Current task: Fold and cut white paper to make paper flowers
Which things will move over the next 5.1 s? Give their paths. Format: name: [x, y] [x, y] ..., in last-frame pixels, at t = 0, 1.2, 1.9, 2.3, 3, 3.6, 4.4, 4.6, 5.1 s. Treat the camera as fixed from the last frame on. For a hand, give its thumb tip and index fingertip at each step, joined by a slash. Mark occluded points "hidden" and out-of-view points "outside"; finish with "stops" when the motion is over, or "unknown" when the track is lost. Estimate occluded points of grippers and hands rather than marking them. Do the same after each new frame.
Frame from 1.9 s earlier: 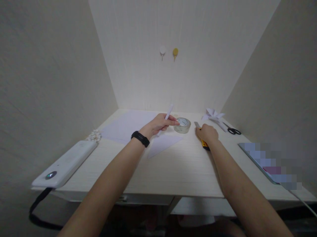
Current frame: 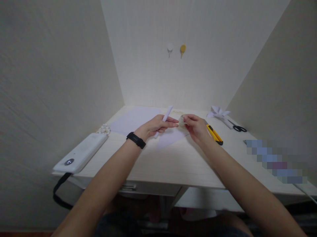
rolled white paper stick: [164, 120] [174, 128] stops
left hand: [177, 127]/[178, 124] [180, 125]/[180, 133] [181, 128]/[176, 134] [178, 127]/[175, 133] [175, 129]/[176, 128] [176, 129]/[175, 127] [174, 128]/[175, 130] stops
right hand: [183, 117]/[183, 117] [181, 121]/[186, 110] [180, 121]/[181, 116] [178, 127]/[180, 117] [177, 126]/[180, 117] [177, 124]/[180, 118] [177, 127]/[178, 127] stops

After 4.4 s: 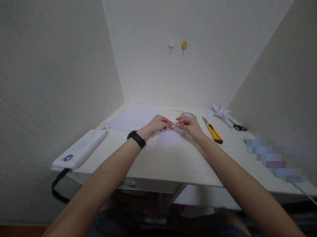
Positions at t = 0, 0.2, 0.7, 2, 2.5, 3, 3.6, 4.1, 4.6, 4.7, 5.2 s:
left hand: [173, 126]/[174, 128] [174, 127]/[174, 129] [175, 126]/[175, 129] [174, 124]/[175, 125] [173, 123]/[172, 122] [172, 123]/[170, 120] [173, 126]/[173, 125] [172, 125]/[174, 124] [170, 124]/[174, 122] stops

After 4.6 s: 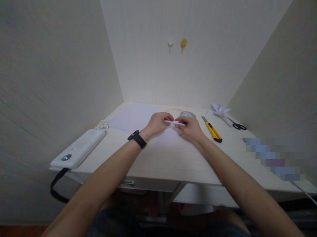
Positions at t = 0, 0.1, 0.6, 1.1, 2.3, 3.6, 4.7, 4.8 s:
left hand: [169, 123]/[173, 121] [170, 123]/[173, 121] [170, 123]/[175, 120] [171, 127]/[174, 124] [178, 119]/[179, 119] [175, 120]/[176, 121] [172, 125]/[172, 127] [172, 125]/[172, 127]
right hand: [176, 125]/[174, 121] [176, 124]/[174, 122] [177, 123]/[174, 121] [177, 125]/[174, 124] [178, 114]/[179, 116] [175, 118]/[177, 120] [175, 126]/[174, 128] [175, 126]/[174, 128]

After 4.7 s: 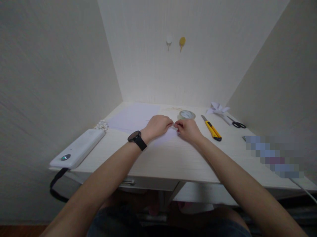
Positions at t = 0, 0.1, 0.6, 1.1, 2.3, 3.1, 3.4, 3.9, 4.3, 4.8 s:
rolled white paper stick: [169, 124] [168, 124] [163, 126] [165, 124] [157, 123] [168, 126] stops
left hand: [172, 124]/[171, 126] [172, 124]/[171, 127] [169, 128]/[169, 131] [169, 126]/[170, 129] [165, 125]/[165, 127] [172, 128]/[173, 127] [172, 128]/[173, 129] [168, 128]/[171, 129] [172, 127]/[173, 128] [169, 127]/[170, 128]
right hand: [175, 125]/[174, 127] [175, 125]/[174, 127] [176, 131]/[177, 137] [175, 129]/[172, 127] [182, 128]/[181, 131] [177, 127]/[176, 129] [178, 129]/[174, 131] [179, 130]/[177, 133] [175, 130]/[176, 132] [181, 127]/[180, 130]

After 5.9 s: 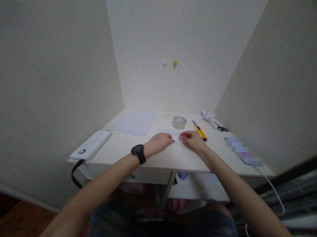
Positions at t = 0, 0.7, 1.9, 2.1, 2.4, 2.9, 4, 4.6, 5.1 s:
yellow utility knife: [200, 131] [200, 131] [202, 134] [200, 129] [202, 129] [199, 129] [214, 133] [206, 134] [203, 132]
left hand: [173, 143]/[173, 144] [172, 147]/[176, 146] [178, 137]/[177, 138] [175, 139]/[174, 138] [178, 137]/[177, 136] [175, 135]/[176, 133] [172, 144]/[173, 144] [171, 144]/[173, 148] [171, 145]/[174, 148]
right hand: [183, 137]/[181, 135] [202, 132]/[206, 134] [210, 133]/[216, 125] [206, 130]/[213, 116] [188, 131]/[186, 127] [184, 133]/[185, 131] [200, 131]/[202, 130] [189, 136]/[190, 135] [184, 137]/[187, 136]

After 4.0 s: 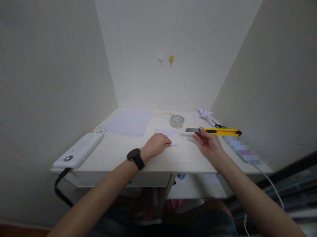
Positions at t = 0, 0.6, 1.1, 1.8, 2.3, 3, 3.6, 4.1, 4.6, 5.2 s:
yellow utility knife: [214, 132] [206, 133] [202, 132] [201, 132] [202, 133] [203, 133] [202, 134] stops
right hand: [199, 130]/[201, 129] [188, 136]/[189, 135] [183, 138]/[186, 136] [182, 139]/[184, 138] [182, 138]/[184, 138] [182, 140]/[183, 139] stops

